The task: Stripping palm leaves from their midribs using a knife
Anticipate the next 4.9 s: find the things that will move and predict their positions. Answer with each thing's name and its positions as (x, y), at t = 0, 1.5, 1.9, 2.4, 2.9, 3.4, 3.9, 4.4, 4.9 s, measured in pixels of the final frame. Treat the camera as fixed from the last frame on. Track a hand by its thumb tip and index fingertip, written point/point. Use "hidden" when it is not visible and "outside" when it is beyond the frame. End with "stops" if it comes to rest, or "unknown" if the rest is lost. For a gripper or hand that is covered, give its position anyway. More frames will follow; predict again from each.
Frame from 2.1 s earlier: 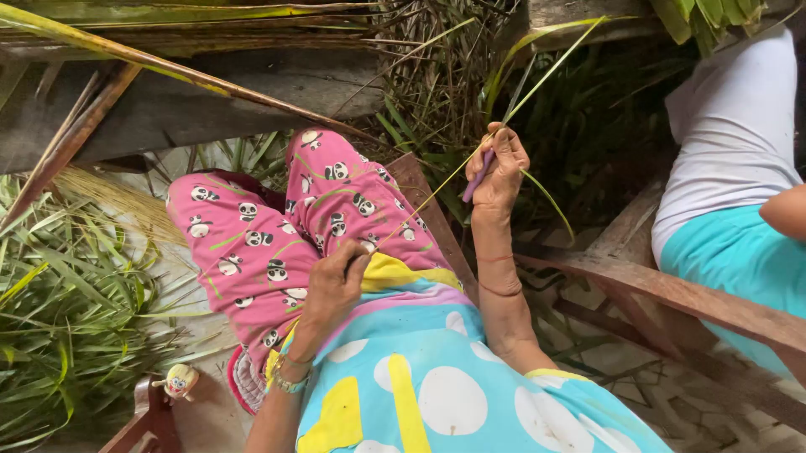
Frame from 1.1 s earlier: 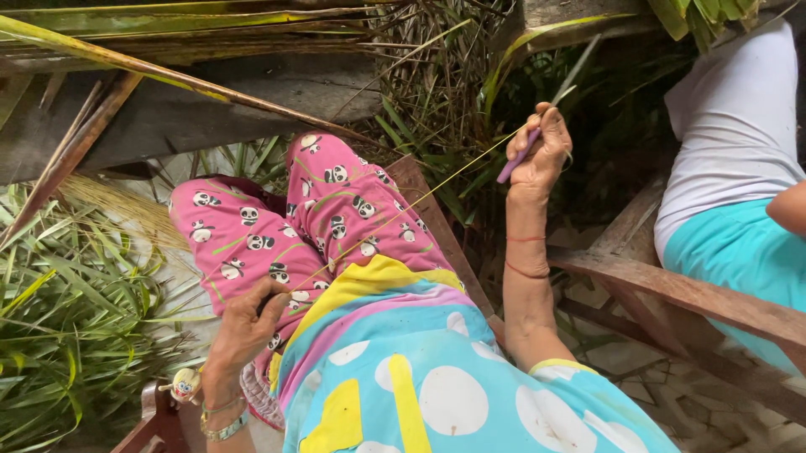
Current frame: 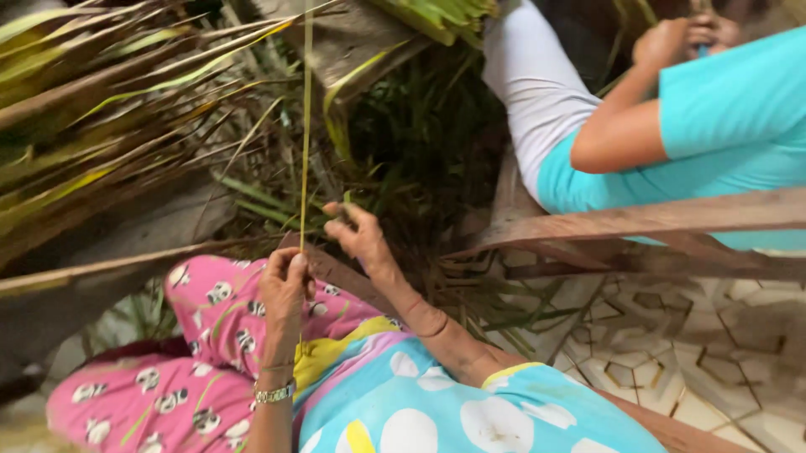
knife with purple handle: (345, 219) (317, 238) (342, 230) (357, 201) (420, 207) (419, 199) (454, 215) (441, 224) (444, 222)
thin yellow-green palm midrib: (306, 145) (338, 140) (341, 145) (317, 158) (316, 160) (314, 160) (315, 132) (313, 164) (313, 173)
narrow green palm leaf strip: hidden hidden hidden (343, 177) (377, 196) (381, 187) (399, 205) (400, 216) (393, 196)
left hand: (301, 256)/(302, 253) (313, 237)/(316, 235) (320, 242)/(323, 243) (303, 245)/(305, 244) (314, 247)/(315, 240) stops
right hand: (326, 226)/(326, 209) (322, 252)/(311, 226) (330, 224)/(320, 208) (355, 199)/(352, 186) (403, 223)/(417, 197) (420, 193)/(418, 197) (434, 227)/(439, 196) (445, 229)/(443, 218) (438, 233)/(424, 197)

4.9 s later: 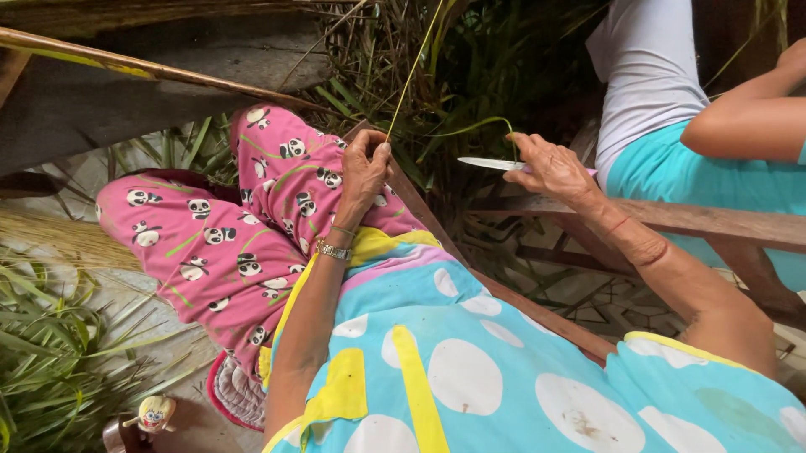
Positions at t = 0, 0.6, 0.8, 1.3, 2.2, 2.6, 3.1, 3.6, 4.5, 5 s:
knife with purple handle: (519, 167) (497, 156) (461, 148) (391, 156) (451, 85) (397, 131) (419, 121) (465, 81) (484, 62) (510, 42)
thin yellow-green palm midrib: (416, 65) (415, 66) (420, 66) (437, 59) (471, 31) (476, 2) (492, 14) (480, 48) (445, 90) (396, 134)
left hand: (386, 144)/(389, 138) (385, 144)/(389, 139) (388, 145)/(392, 141) (385, 150)/(392, 147) (389, 167)/(391, 166) (396, 138)/(401, 136) (402, 141)/(405, 144) (384, 177)/(389, 180) (302, 249)/(306, 254) (229, 296)/(240, 292)
right hand: (510, 176)/(508, 136) (499, 160)/(503, 146) (463, 158)/(465, 139) (395, 164)/(389, 140) (444, 79)/(440, 68) (399, 142)/(394, 122) (417, 128)/(410, 118) (461, 75)/(453, 71) (484, 52)/(470, 52) (510, 28)/(501, 29)

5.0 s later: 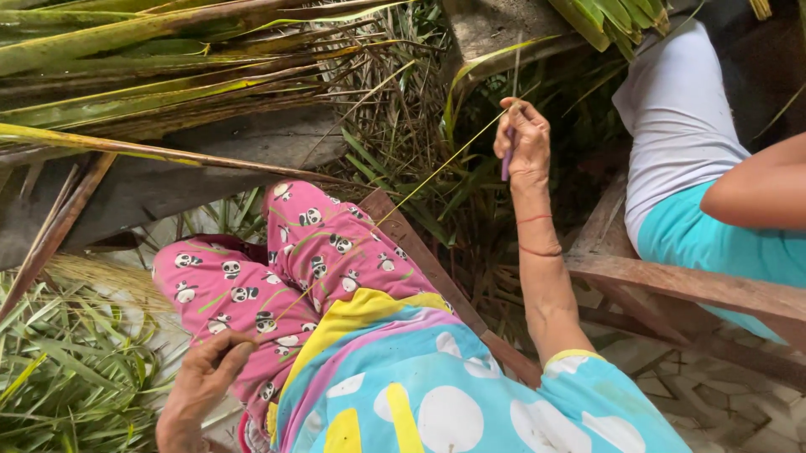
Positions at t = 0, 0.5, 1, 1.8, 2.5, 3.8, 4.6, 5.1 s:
knife with purple handle: (513, 116) (429, 169) (422, 195) (425, 186) (448, 168) (419, 195) (411, 195) (428, 172)
thin yellow-green palm midrib: (403, 203) (418, 146) (416, 117) (448, 135) (449, 149) (441, 147) (424, 163) (427, 169)
left hand: (249, 349)/(259, 345) (350, 252)/(351, 261) (380, 209)/(385, 213) (391, 227)/(392, 230) (351, 270)/(352, 274) (348, 275)/(353, 280) (338, 297)/(346, 305) (338, 307)/(344, 308)
right hand: (510, 105)/(503, 104) (433, 184)/(429, 161) (414, 196)/(411, 179) (420, 188)/(413, 181) (445, 164)/(435, 159) (414, 200)/(406, 190) (409, 199)/(404, 187) (427, 181)/(422, 174)

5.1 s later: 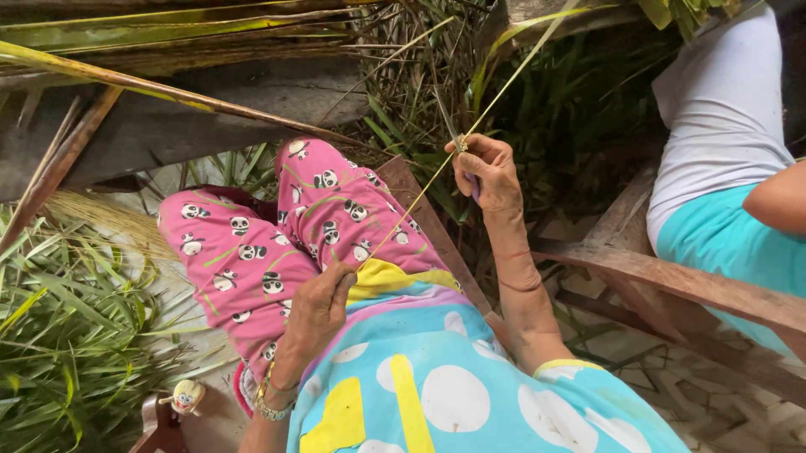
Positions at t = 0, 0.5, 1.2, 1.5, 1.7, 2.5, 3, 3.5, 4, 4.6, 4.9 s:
knife with purple handle: (458, 145) (496, 118) (577, 75) (495, 132) (416, 178) (469, 144) (485, 129) (509, 113) (550, 106) (447, 153) (409, 183)
thin yellow-green palm midrib: (460, 142) (454, 156) (335, 173) (411, 110) (491, 85) (479, 123) (461, 146) (407, 188) (297, 186) (206, 102) (313, 204)
left hand: (352, 278)/(357, 279) (321, 301)/(323, 296) (221, 329)/(227, 328) (331, 237)/(332, 231) (399, 200)/(400, 199) (376, 250)/(376, 253) (321, 289)/(327, 293) (256, 324)/(255, 330) (209, 321)/(210, 319) (327, 176)/(313, 170) (386, 171)/(375, 167)
right hand: (457, 155)/(452, 146) (491, 116)/(481, 116) (579, 62)/(570, 66) (487, 139)/(482, 134) (420, 195)/(413, 162) (466, 145)/(455, 138) (485, 129)/(472, 123) (511, 108)/(493, 105) (562, 96)/(549, 88) (443, 161)/(437, 148) (403, 193)/(397, 174)

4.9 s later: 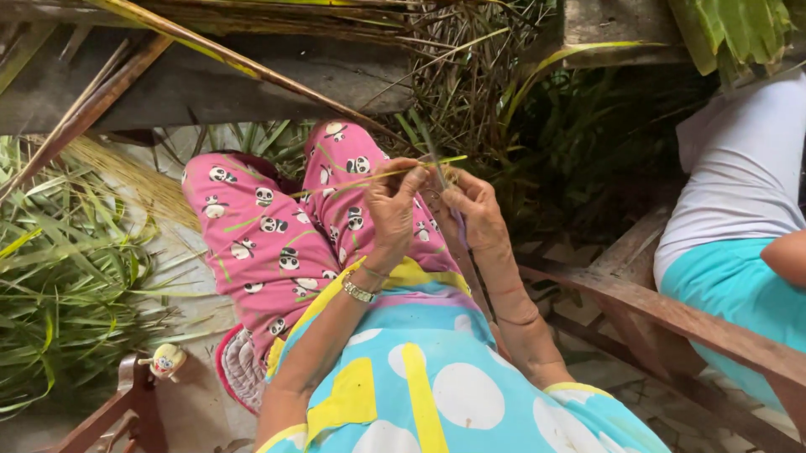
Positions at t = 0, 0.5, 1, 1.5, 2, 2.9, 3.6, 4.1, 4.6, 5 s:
knife with purple handle: (445, 181) (479, 168) (456, 181) (482, 169) (516, 154) (498, 153) (465, 182) (465, 178) (477, 164) (503, 157)
thin yellow-green palm midrib: (346, 186) (369, 239) (355, 271) (348, 273) (336, 287) (330, 295) (343, 292) (337, 293) (334, 299) (332, 290)
left hand: (425, 166)/(415, 160) (436, 198)/(434, 175) (447, 188)/(451, 187) (443, 189)/(445, 192) (426, 191)/(426, 196) (434, 195)/(436, 199) (439, 191)/(439, 194) (437, 183)/(440, 191) (438, 190)/(439, 196) (430, 188)/(432, 196)
right hand: (437, 191)/(433, 171) (477, 162)/(466, 153) (452, 190)/(450, 174) (472, 158)/(466, 152) (511, 147)/(509, 143) (494, 141)/(493, 142) (457, 170)/(454, 167) (459, 178)/(457, 168) (473, 159)/(466, 158) (501, 145)/(497, 144)

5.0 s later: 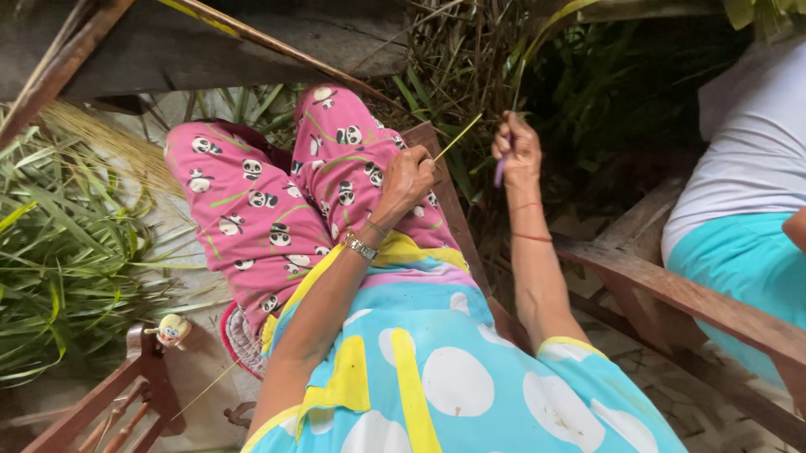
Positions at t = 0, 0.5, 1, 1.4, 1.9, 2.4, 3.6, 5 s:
knife with purple handle: (509, 126) (454, 153) (506, 129) (454, 158) (513, 117) (455, 161) (483, 135) (495, 133)
left hand: (429, 161)/(432, 170) (436, 158)/(439, 165) (435, 160)/(441, 166) (437, 164)/(444, 172) (431, 164)/(438, 172) (437, 161)/(435, 164) (439, 171)/(441, 173) (439, 176)/(443, 177)
right hand: (507, 113)/(502, 112) (447, 151)/(445, 145) (502, 124)/(494, 119) (446, 154)/(440, 145) (512, 102)/(503, 102) (444, 157)/(441, 149) (479, 129)/(471, 130) (493, 128)/(482, 128)

